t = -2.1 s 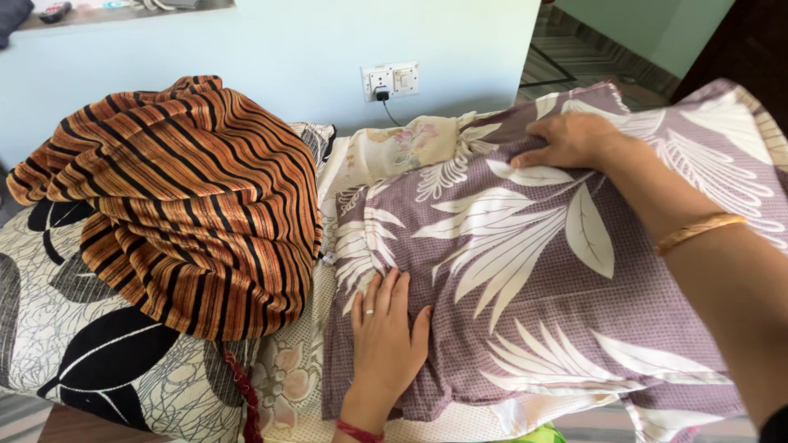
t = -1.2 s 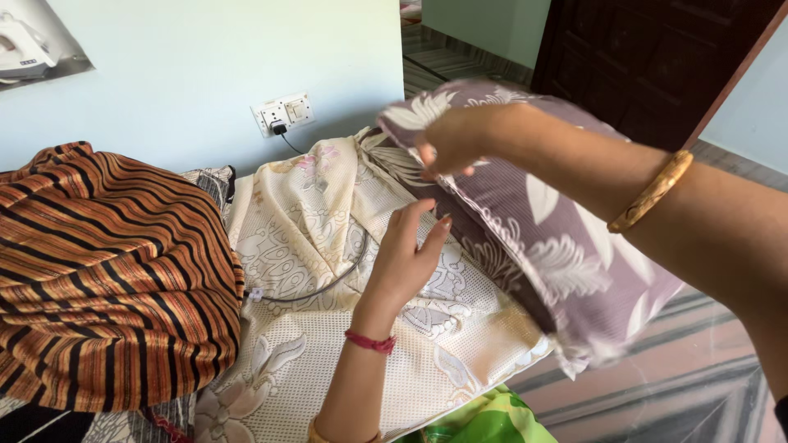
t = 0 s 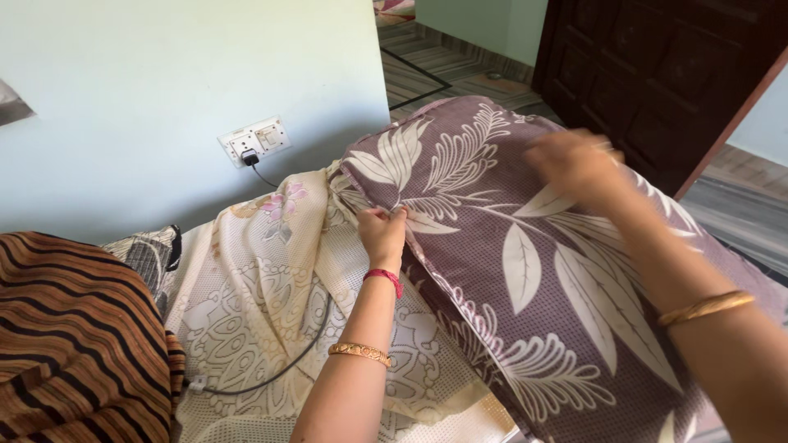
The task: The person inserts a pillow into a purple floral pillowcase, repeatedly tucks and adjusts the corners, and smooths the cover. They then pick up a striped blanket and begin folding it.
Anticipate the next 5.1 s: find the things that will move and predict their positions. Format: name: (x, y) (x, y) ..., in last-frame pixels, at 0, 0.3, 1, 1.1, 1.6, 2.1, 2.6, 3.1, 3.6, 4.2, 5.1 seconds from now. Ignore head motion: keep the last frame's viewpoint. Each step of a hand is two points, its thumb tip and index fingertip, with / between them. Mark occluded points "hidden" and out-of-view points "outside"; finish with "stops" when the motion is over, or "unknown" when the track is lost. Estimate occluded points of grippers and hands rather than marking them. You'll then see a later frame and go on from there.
purple floral pillow: (548, 252) (544, 252) (528, 238) (524, 242) (526, 204) (285, 221) stops
left hand: (403, 207)/(382, 212) (398, 209)/(400, 222) (433, 212)/(414, 203) (427, 223)/(406, 215) (404, 183)/(397, 190) (386, 200)/(348, 177) (474, 177)/(459, 157) (524, 202)/(498, 169) (517, 272)/(502, 230) (295, 337)/(288, 324) (211, 389)/(213, 375)
right hand: (535, 160)/(545, 163) (615, 156)/(618, 184) (590, 166)/(598, 179) (591, 164)/(600, 178) (613, 90)/(627, 98) (554, 105)/(566, 89) (502, 183)/(513, 158) (520, 169)/(527, 150) (524, 214)/(540, 184) (310, 334)/(308, 302) (107, 379)/(114, 329)

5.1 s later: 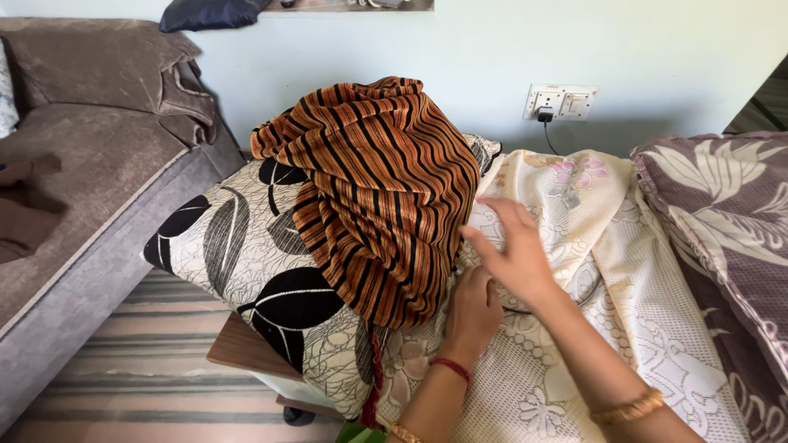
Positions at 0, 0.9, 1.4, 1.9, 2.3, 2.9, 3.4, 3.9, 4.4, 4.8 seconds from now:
orange and black striped cloth: (376, 191) (368, 199) (386, 196) (474, 224) (474, 212) (494, 217) (504, 210) (547, 217) (554, 216) (557, 209)
left hand: (490, 286)/(492, 276) (473, 270)/(465, 261) (475, 277)/(475, 272) (478, 286)/(472, 258) (495, 232)/(496, 211) (509, 204)/(509, 201) (515, 197)/(517, 190) (534, 255)/(523, 251) (506, 187)/(532, 228) (527, 191)/(513, 174)
right hand: (466, 232)/(482, 199) (425, 223)/(438, 220) (497, 187)/(507, 189) (591, 199)/(593, 203) (560, 196)/(569, 198) (551, 200)/(567, 201) (579, 194)/(589, 183) (633, 204)/(656, 196) (570, 201)/(594, 216) (598, 189)/(598, 190)

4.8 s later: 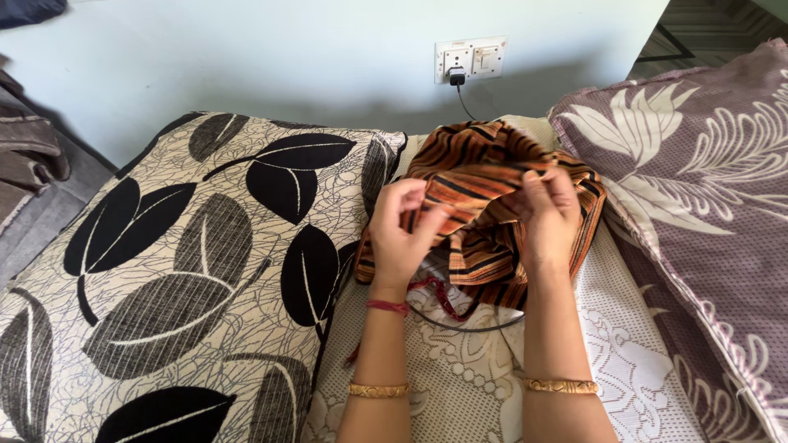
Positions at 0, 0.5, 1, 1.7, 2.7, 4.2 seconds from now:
orange and black striped cloth: (486, 207) (487, 211) (491, 211) (491, 221) (496, 219) outside
left hand: (444, 206)/(423, 184) (406, 200)/(400, 188) (415, 205)/(407, 196) (403, 218)/(402, 191) (460, 246)/(485, 235) unknown
right hand: (530, 177)/(530, 179) (496, 198)/(523, 165) (516, 209)/(572, 161) (537, 206)/(533, 203) (500, 185)/(524, 179) unknown

